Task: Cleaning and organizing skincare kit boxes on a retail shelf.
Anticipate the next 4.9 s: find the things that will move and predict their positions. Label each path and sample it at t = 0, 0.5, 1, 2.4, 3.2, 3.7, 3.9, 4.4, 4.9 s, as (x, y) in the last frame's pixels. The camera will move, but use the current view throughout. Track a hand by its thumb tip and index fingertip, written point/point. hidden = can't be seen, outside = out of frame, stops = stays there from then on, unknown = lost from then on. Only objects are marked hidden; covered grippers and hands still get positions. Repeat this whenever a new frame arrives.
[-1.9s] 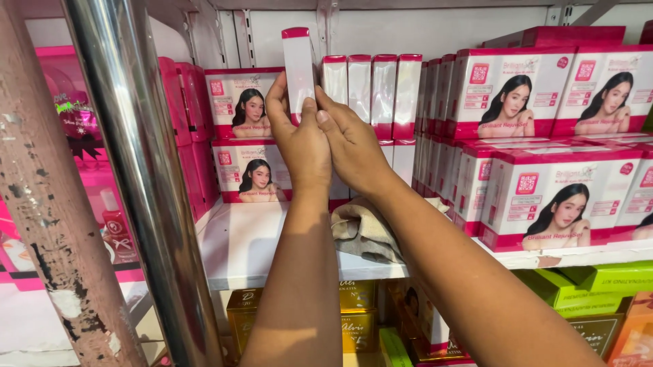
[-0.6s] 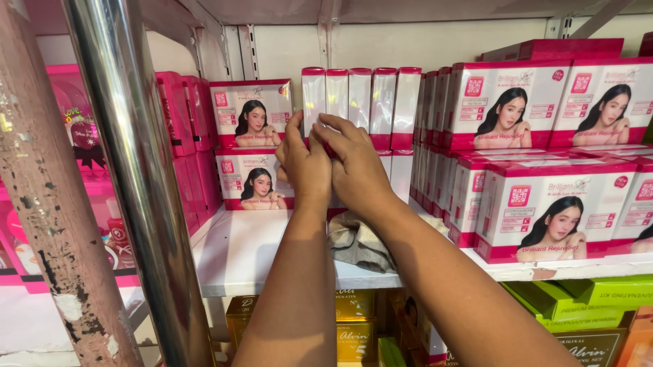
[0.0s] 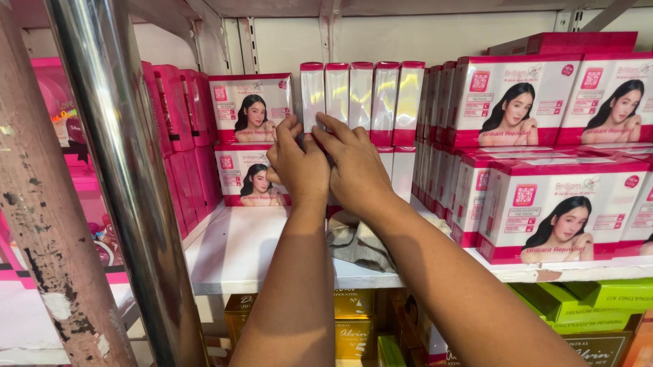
pink and white skincare kit box: (313, 102) (312, 103) (311, 100) (292, 101) stops
pink and white skincare kit box: (253, 175) (253, 175) (253, 175) (223, 156) (214, 161) (213, 160) (219, 156) (208, 158) (205, 162)
left hand: (311, 137)/(295, 118) (313, 137)/(303, 124) (296, 134)/(279, 120) (264, 157)/(246, 129) (262, 159)/(235, 141) (248, 157)/(225, 143) (240, 154)/(208, 141) (258, 148)/(251, 114) (231, 139)/(213, 118)
right hand: (336, 161)/(314, 128) (331, 162)/(315, 128) (336, 164)/(312, 117) (255, 176)/(254, 135) (214, 187)/(209, 156) (244, 163)/(253, 144) (234, 158)/(246, 142) (212, 138)/(263, 94) (218, 142)/(255, 100)

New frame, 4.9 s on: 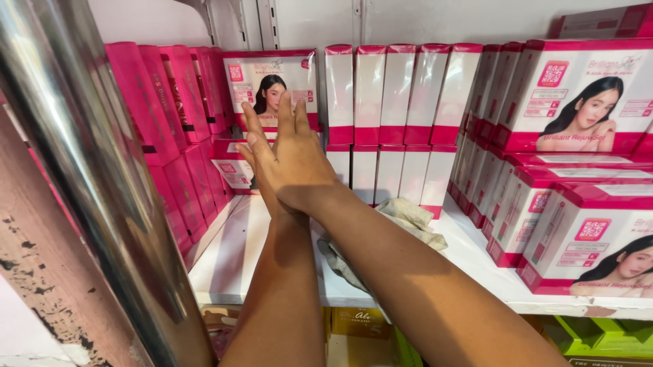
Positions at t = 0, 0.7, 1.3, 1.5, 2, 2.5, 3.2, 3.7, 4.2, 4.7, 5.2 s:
pink and white skincare kit box: (240, 166) (237, 167) (269, 155) (265, 155) (300, 165) (392, 175) (390, 187) (393, 191) (390, 198) (399, 198) (398, 206)
beige cleaning cloth: (398, 230) (398, 230) (398, 230) (398, 230) (398, 230) (398, 230) (432, 257) (441, 263) (443, 264) (457, 264) (428, 193)
left hand: (268, 133)/(247, 104) (272, 128)/(259, 110) (254, 143)/(244, 119) (239, 152)/(231, 132) (251, 138)/(253, 144) (368, 155)/(340, 141) (365, 175)/(330, 167) (365, 187)/(324, 171) (362, 187)/(334, 184) (367, 187)/(346, 173) (391, 205)/(370, 193)
right hand: (253, 136)/(297, 84) (286, 136)/(280, 107) (282, 155)/(273, 131) (267, 143)/(265, 123) (332, 127)/(320, 120) (477, 127)/(466, 119) (399, 286)/(405, 248) (405, 266)/(414, 232) (421, 267)/(434, 243) (459, 279)/(469, 277) (450, 239)/(493, 207)

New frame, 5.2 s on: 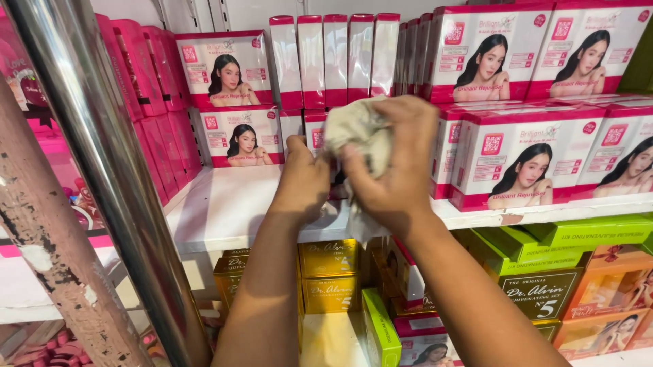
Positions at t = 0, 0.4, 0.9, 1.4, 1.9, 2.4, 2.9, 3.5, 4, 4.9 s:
pink and white skincare kit box: (332, 153) (353, 148) (348, 144) (348, 137) (337, 141) (340, 151) (329, 123) (335, 106) (344, 120) (383, 148)
beige cleaning cloth: (359, 148) (356, 143) (353, 143) (346, 144) (361, 125) (389, 140) (398, 183) (341, 188) (344, 145) (395, 170)
left hand: (325, 151)/(308, 147) (315, 155)/(312, 128) (303, 141)/(298, 126) (302, 141)/(297, 123) (311, 133)/(305, 116) (291, 127)/(292, 129) (264, 133)/(287, 131) (285, 126)/(298, 123) (296, 138)/(297, 135) (322, 138)/(364, 150)
right hand: (356, 145)/(380, 113) (336, 198)/(320, 136) (347, 196)/(330, 138) (351, 197)/(330, 144) (371, 139)/(361, 79) (397, 132)/(401, 73) (393, 186)/(427, 135) (334, 208)/(350, 153) (327, 188)/(320, 122) (370, 175)/(417, 109)

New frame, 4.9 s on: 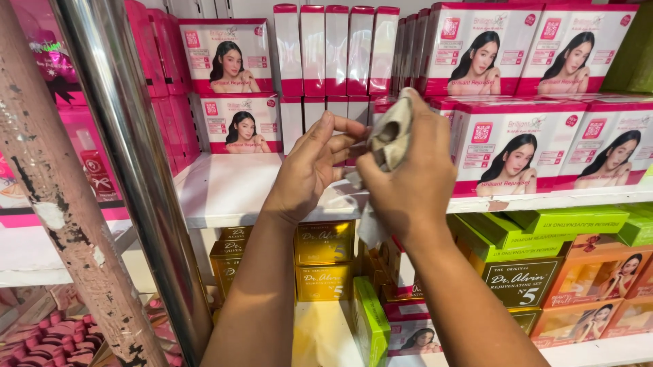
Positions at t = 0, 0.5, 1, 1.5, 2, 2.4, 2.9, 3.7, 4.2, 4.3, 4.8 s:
pink and white skincare kit box: (380, 127) (356, 143) (330, 127) (341, 130) (331, 134) (328, 138) (323, 133) (329, 144) stops
beige cleaning cloth: (390, 148) (416, 148) (398, 117) (332, 102) (333, 102) (383, 101) (371, 98) (369, 108) (373, 113) stops
left hand: (323, 115)/(362, 130) (293, 106)/(311, 114) (280, 110)/(287, 113) (294, 124)/(297, 113) (269, 114)/(291, 117) (266, 111)/(294, 116) (258, 111)/(283, 112) (273, 113)/(298, 122) (277, 113)/(299, 119) stops
right hand: (366, 153)/(413, 90) (402, 139)/(409, 108) (393, 129)/(391, 78) (324, 163)/(285, 110) (301, 156)/(293, 104) (342, 127)/(348, 79) (329, 132)/(331, 82) (332, 140)/(339, 93) (335, 140)/(345, 96) (339, 140)/(352, 95) (337, 143)/(347, 100)

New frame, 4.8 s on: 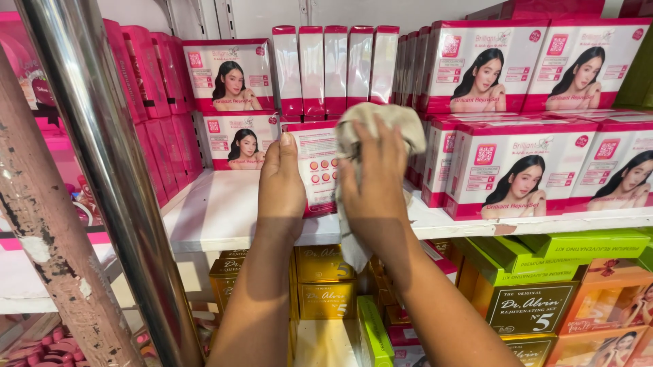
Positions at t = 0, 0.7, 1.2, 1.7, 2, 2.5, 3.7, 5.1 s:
pink and white skincare kit box: (335, 165) (335, 165) (328, 163) (329, 152) (325, 155) (327, 166) (299, 143) (349, 129)
beige cleaning cloth: (377, 138) (373, 158) (362, 171) (334, 168) (368, 167) (362, 153) (398, 196) (355, 236)
left hand: (283, 136)/(302, 140) (280, 135)/(302, 142) (270, 137)/(294, 146) (265, 139)/(294, 146) (261, 138)/(290, 141) (279, 136)/(301, 148) (239, 135)/(264, 144) (306, 143)/(326, 121)
right hand: (339, 166)/(349, 123) (349, 166)/(369, 127) (344, 180)/(360, 158) (320, 211)/(313, 184) (350, 179)/(364, 153) (329, 190)/(324, 140) (360, 184)/(380, 149) (326, 192)/(372, 104)

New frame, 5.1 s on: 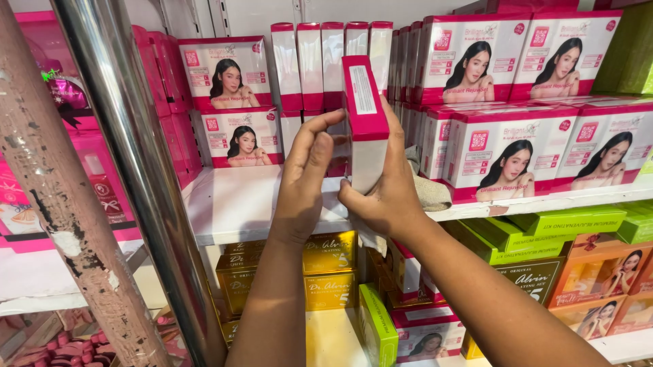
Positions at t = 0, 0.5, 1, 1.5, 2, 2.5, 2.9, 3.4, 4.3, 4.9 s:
pink and white skincare kit box: (365, 122) (364, 138) (342, 155) (298, 126) (286, 132) (312, 144) (331, 140) (330, 142) (320, 148) (327, 146)
beige cleaning cloth: (418, 196) (418, 196) (418, 196) (418, 196) (398, 214) (407, 212) (401, 212) (401, 212) (401, 212) (410, 201)
left hand: (327, 136)/(341, 116) (321, 144)/(300, 122) (306, 135)/(310, 139) (261, 133)/(253, 131) (258, 137)/(240, 143) (283, 134)/(266, 139) (304, 140)/(281, 126) (298, 167)/(269, 125) (288, 171)/(270, 142) (298, 175)/(281, 147)
right hand: (343, 183)/(385, 98) (368, 175)/(378, 122) (388, 178)/(371, 132) (374, 150)/(393, 115) (377, 195)/(378, 188) (345, 162)/(368, 145) (362, 152)/(380, 145) (364, 152)/(381, 141) (353, 176)/(374, 122) (363, 171)/(373, 174)

